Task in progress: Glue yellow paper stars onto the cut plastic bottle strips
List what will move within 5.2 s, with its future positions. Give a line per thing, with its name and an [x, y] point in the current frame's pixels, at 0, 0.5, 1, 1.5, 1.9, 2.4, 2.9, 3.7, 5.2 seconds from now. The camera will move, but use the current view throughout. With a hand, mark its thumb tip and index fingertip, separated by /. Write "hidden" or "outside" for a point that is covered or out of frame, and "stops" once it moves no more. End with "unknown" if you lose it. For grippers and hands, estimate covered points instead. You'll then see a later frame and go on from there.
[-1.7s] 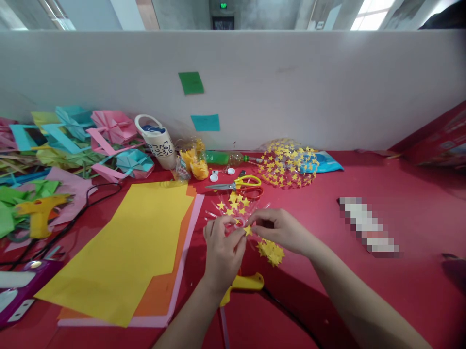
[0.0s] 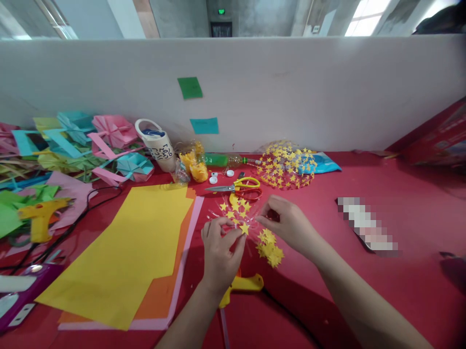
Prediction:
clear plastic bottle cut into strips: [236, 219] [236, 220] [237, 219] [236, 220] [233, 218] [241, 200] [225, 205] [218, 209] [218, 211]
yellow paper star: [245, 228] [244, 231] [243, 230] [241, 227] [237, 225] [262, 204] [238, 213] [228, 221] [234, 207]
left hand: [241, 233]/[244, 232] [241, 236]/[242, 232] [240, 241]/[239, 227] [202, 223]/[196, 212] [217, 208]/[215, 206] [200, 206]/[209, 197] [228, 217]/[223, 204] [230, 222]/[229, 209] [227, 221]/[227, 210]
right hand: [259, 216]/[266, 220] [255, 220]/[257, 228] [263, 221]/[266, 225] [277, 218]/[269, 209] [253, 231]/[248, 216] [258, 206]/[256, 202] [252, 212]/[247, 198] [237, 215]/[228, 205] [244, 214]/[242, 207]

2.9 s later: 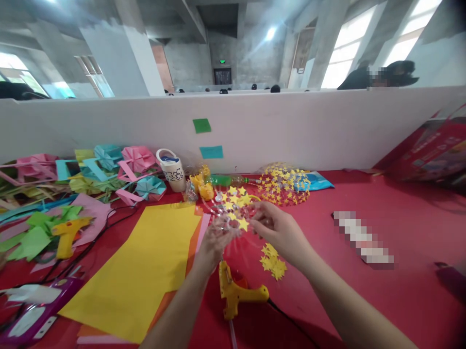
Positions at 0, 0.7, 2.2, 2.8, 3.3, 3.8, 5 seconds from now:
yellow paper star: [243, 224] [236, 231] [240, 219] [235, 222] [232, 226] [233, 223] [222, 229]
left hand: [235, 228]/[230, 218] [237, 233]/[235, 223] [235, 232]/[234, 223] [235, 232]/[234, 226] [237, 235]/[233, 230] [240, 236]/[235, 230] [230, 233]/[227, 226]
right hand: [255, 221]/[250, 210] [243, 223]/[236, 215] [248, 223]/[247, 217] [247, 225]/[245, 219] [244, 226]/[238, 225] [243, 225]/[238, 227] [261, 210]/[263, 214]

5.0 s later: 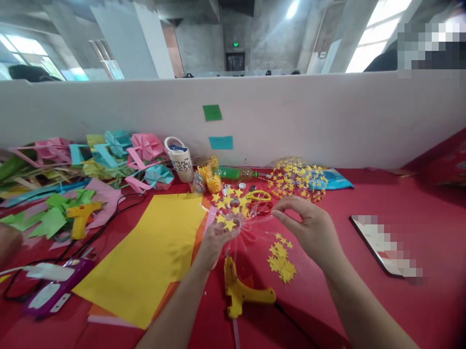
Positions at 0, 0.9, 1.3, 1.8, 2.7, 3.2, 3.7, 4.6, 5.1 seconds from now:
clear plastic bottle cut into strips: [234, 219] [236, 221] [237, 222] [242, 226] stops
yellow paper star: hidden hidden hidden hidden hidden hidden hidden [253, 270] [241, 258]
right hand: [275, 210]/[277, 215] [270, 221]/[263, 213] [264, 224]/[258, 211] [257, 227]/[253, 231] [283, 242]/[268, 242] [277, 259]/[263, 248] [282, 269]/[280, 268] [261, 268]/[261, 276] [276, 252]/[276, 256]

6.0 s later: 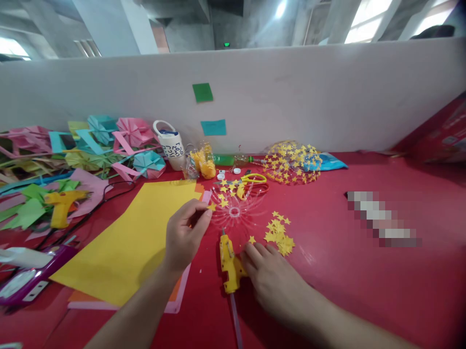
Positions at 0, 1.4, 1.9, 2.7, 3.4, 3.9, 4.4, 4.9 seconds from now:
yellow hot glue gun: [232, 267] hidden [273, 238] [269, 246] [241, 268] stops
yellow paper star: [212, 207] [226, 218] [226, 217] [223, 217] [240, 226] [241, 212] [241, 201] [246, 205]
left hand: [209, 210]/[208, 215] [223, 220]/[224, 225] [224, 219]/[224, 225] [219, 220]/[221, 224] [236, 229]/[234, 233] [241, 221]/[242, 231] [238, 206]/[237, 205] [239, 208]/[243, 206]

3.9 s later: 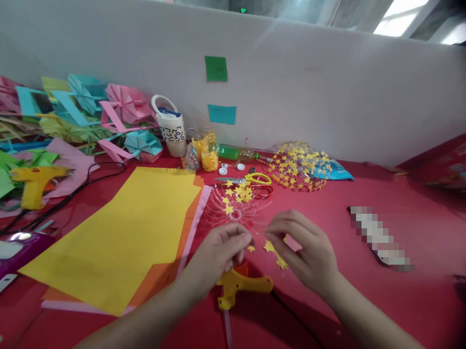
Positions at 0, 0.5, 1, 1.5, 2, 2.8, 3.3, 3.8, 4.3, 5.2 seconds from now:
yellow paper star: [248, 225] [249, 210] [253, 216] [252, 220] [252, 221] [252, 221] [251, 216] [250, 217] [249, 217] [248, 213]
left hand: [249, 237]/[248, 248] [244, 215]/[242, 213] [244, 218]/[250, 216] [245, 220]/[251, 222] [246, 221]/[252, 223] [246, 221]/[251, 222] [245, 220]/[248, 218] [244, 220]/[249, 221] [244, 219]/[247, 221] [228, 220]/[228, 216]
right hand: [271, 236]/[264, 236] [255, 206]/[258, 210] [258, 214]/[261, 216] [255, 214]/[258, 218] [255, 217]/[258, 218] [257, 219]/[258, 221] [257, 216]/[252, 214] [255, 216]/[254, 217] [256, 215]/[251, 215] [276, 212]/[271, 217]

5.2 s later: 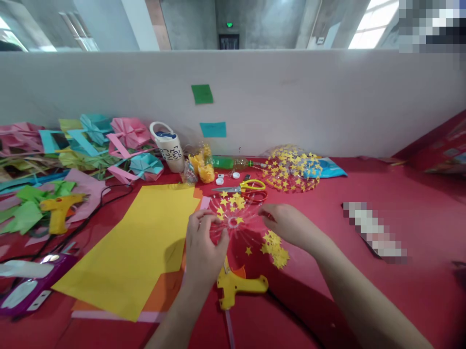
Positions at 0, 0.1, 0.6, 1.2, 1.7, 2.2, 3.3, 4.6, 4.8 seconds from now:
yellow hot glue gun: [235, 284] [235, 284] [235, 284] [235, 284] [235, 284] [235, 284] [235, 284] [232, 282] [244, 276]
yellow paper star: [240, 220] [239, 219] [237, 219] [230, 215] hidden hidden hidden hidden hidden
yellow paper star: hidden hidden hidden hidden hidden hidden [253, 248] [202, 208] [200, 207]
left hand: [223, 228]/[221, 225] [219, 227]/[218, 223] [212, 226]/[206, 213] [214, 210]/[210, 199] [205, 216]/[202, 205] [216, 224]/[219, 217] [246, 252]/[249, 256] [201, 212]/[200, 213] [201, 211]/[200, 211]
right hand: [266, 216]/[262, 221] [263, 221]/[259, 224] [281, 214]/[283, 221] [285, 230]/[282, 228] [287, 231]/[285, 230] [285, 232]/[283, 234] [256, 250]/[253, 246] [259, 294]/[240, 275] [265, 294]/[250, 271]

